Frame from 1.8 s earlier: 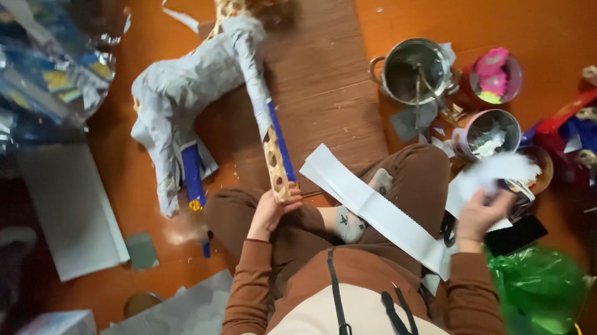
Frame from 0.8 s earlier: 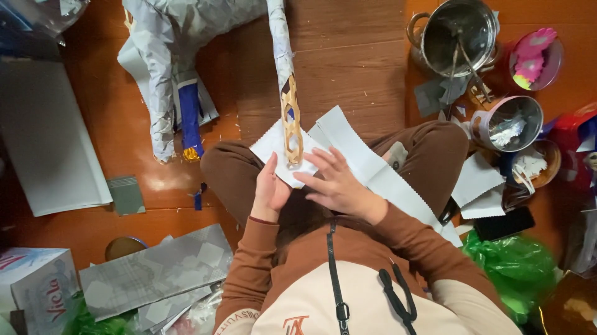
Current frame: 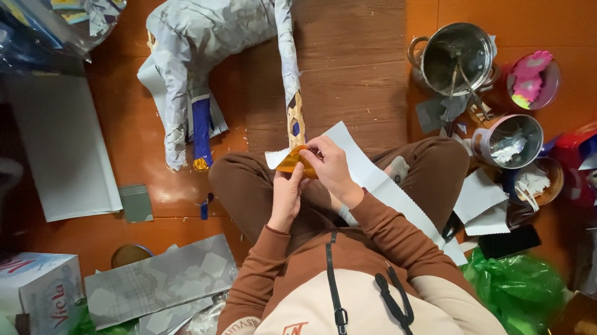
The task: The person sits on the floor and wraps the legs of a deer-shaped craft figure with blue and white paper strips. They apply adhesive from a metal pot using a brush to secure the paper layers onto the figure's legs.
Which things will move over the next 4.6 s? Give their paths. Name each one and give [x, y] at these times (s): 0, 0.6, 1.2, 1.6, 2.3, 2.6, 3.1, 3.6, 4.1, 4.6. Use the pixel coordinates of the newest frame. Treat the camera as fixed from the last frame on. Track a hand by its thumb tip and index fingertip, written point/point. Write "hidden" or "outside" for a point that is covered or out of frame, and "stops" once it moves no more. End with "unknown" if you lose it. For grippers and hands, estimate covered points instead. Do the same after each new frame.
paper-covered bamboo deer figure: [227, 26] [231, 27] [229, 26] [230, 24] [229, 27] [230, 28] [232, 22] [246, 13] [233, 11] [224, 25]
gold foil square with white back: [294, 161] [304, 163] [308, 162] [301, 160] [300, 162] [296, 164] [295, 165] [297, 165] [298, 167] hidden
long blue and white paper strip: [382, 188] [382, 188] [382, 188] [382, 188] [382, 188] [382, 188] [353, 151] [379, 180] [379, 180] [359, 158]
left hand: [302, 162]/[291, 155] [306, 146]/[287, 127] [318, 152]/[295, 123] [314, 146]/[301, 126] [313, 149]/[303, 129] [313, 152]/[304, 134] [311, 149]/[304, 131] [315, 151]/[303, 133] [313, 151]/[304, 135] [257, 150]/[255, 148]
right hand: [301, 149]/[305, 150] [300, 148]/[304, 135] [307, 173]/[312, 169] [306, 154]/[312, 151] [298, 179]/[301, 149] [323, 163]/[327, 134] [356, 142]/[357, 138] [463, 48]/[463, 52] [420, 76]/[417, 79] [290, 164]/[276, 153]

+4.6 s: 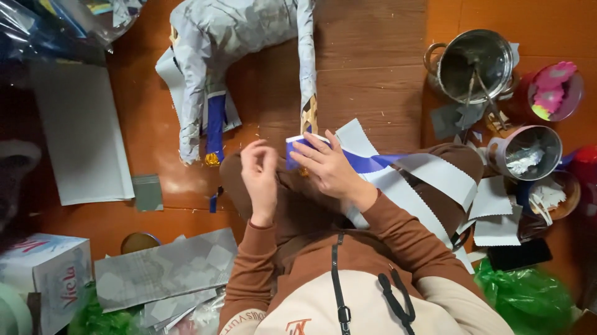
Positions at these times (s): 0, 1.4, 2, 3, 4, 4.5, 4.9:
long blue and white paper strip: [373, 163] [375, 144] [360, 145] [289, 138] [340, 116] [351, 117] [277, 116]
left hand: [274, 150]/[272, 149] [330, 153]/[306, 132] [332, 155]/[309, 136] [298, 145]/[293, 134] [324, 143]/[301, 123] [328, 146]/[306, 128] [282, 111]/[241, 91]
right hand: [306, 166]/[292, 154] [373, 143]/[392, 142] [303, 135]/[303, 138] [293, 127]/[298, 131] [329, 129]/[330, 128] [299, 128]/[306, 131] [299, 124]/[302, 118]

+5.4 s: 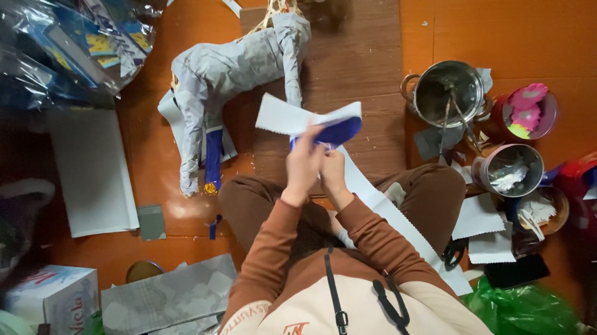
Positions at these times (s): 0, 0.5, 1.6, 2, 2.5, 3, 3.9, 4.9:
paper-covered bamboo deer figure: [243, 65] [235, 60] [233, 64] [244, 61] [251, 60] [253, 61] [252, 59] [262, 51]
long blue and white paper strip: [317, 126] [332, 133] [280, 151] [322, 115] [313, 125] [298, 139] [299, 144] [306, 143]
left hand: [327, 147]/[316, 125] [308, 147]/[286, 130] [261, 109]/[231, 87] [320, 122]/[310, 92] [317, 129]/[294, 113] [315, 130]/[273, 104] [315, 117]/[294, 96] [295, 95]/[273, 69]
right hand: [307, 148]/[315, 154] [373, 136]/[377, 132] [287, 118]/[284, 124] [318, 122]/[319, 124] [313, 133]/[312, 145] [292, 104]/[287, 117] [306, 112]/[308, 120] [338, 93]/[344, 88]

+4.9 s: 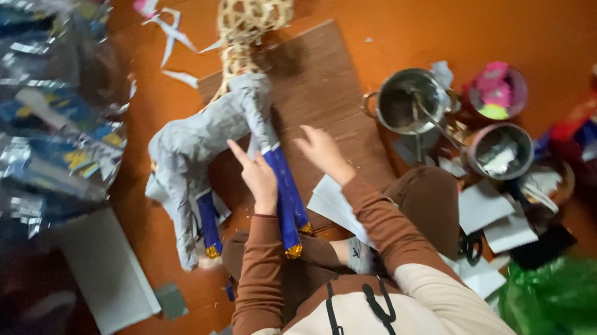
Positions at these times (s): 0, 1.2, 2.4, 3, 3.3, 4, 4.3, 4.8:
paper-covered bamboo deer figure: [213, 128] [212, 136] [204, 136] [207, 134] [206, 136] [202, 140] [204, 138] [252, 71]
gold foil square with white back: [294, 251] [298, 251] [290, 253] [299, 249] [295, 251] [300, 251] [302, 250] [371, 164]
long blue and white paper strip: [283, 195] [282, 197] [275, 194] [278, 183] [276, 187] [276, 189] [281, 196] [346, 112]
thin glue brush: [416, 126] [292, 160] [380, 99] stops
left hand: [258, 154]/[229, 140] [243, 153]/[241, 141] [233, 158]/[258, 139] [287, 179]/[262, 166] [281, 179]/[257, 167] [305, 232]/[274, 212] [211, 279]/[216, 266] [217, 217]/[238, 206]
right hand: [298, 137]/[304, 129] [318, 175]/[305, 166] [395, 141]/[386, 137] [275, 137]/[276, 143] [263, 149]/[261, 154] [242, 132]/[250, 142] [286, 165]/[275, 179] [379, 157]/[368, 161]

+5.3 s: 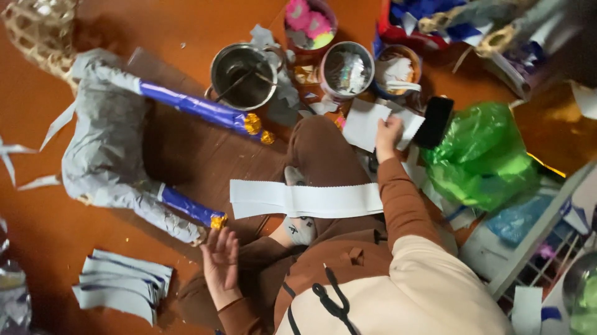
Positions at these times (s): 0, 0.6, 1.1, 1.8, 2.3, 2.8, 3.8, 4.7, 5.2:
small white paper square: [367, 125] [377, 124] [380, 122] [388, 118] [329, 138] [259, 163] [249, 168] [243, 166] [243, 166]
printed paper booklet: hidden hidden hidden hidden outside outside outside [223, 329] [218, 332]
left hand: [203, 245]/[215, 230] [222, 247]/[231, 235] [221, 250]/[228, 237] [211, 269]/[216, 252] outside outside outside outside outside
right hand: [379, 118]/[384, 122] [397, 132]/[395, 134] [393, 131]/[397, 133] [412, 127]/[417, 126] unknown

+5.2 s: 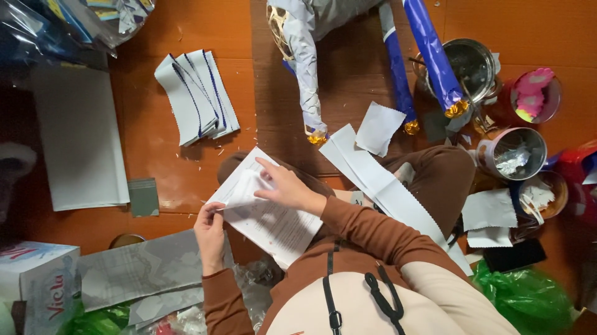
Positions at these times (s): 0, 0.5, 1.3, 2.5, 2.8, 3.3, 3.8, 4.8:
paper-covered bamboo deer figure: [336, 14] [336, 14] [336, 14] outside outside outside outside [331, 5]
printed paper booklet: [266, 209] [267, 210] [183, 258] [200, 256] stops
single printed page: [247, 191] [257, 200] [285, 218] [316, 148] [314, 145] [313, 145] [321, 146] [317, 152]
left hand: [220, 211]/[223, 206] [213, 207]/[211, 193] [123, 278]/[125, 273] [315, 77]/[298, 76] [319, 68]/[310, 89] [293, 78]/[290, 70] [324, 119]/[298, 95] [320, 128]/[315, 119]
right hand: [253, 196]/[254, 159] [260, 201]/[260, 200] [315, 204]/[317, 206] [300, 106]/[312, 84] [304, 102]/[318, 82] [308, 98]/[313, 93] [309, 87]/[311, 112] [319, 146]/[316, 149]

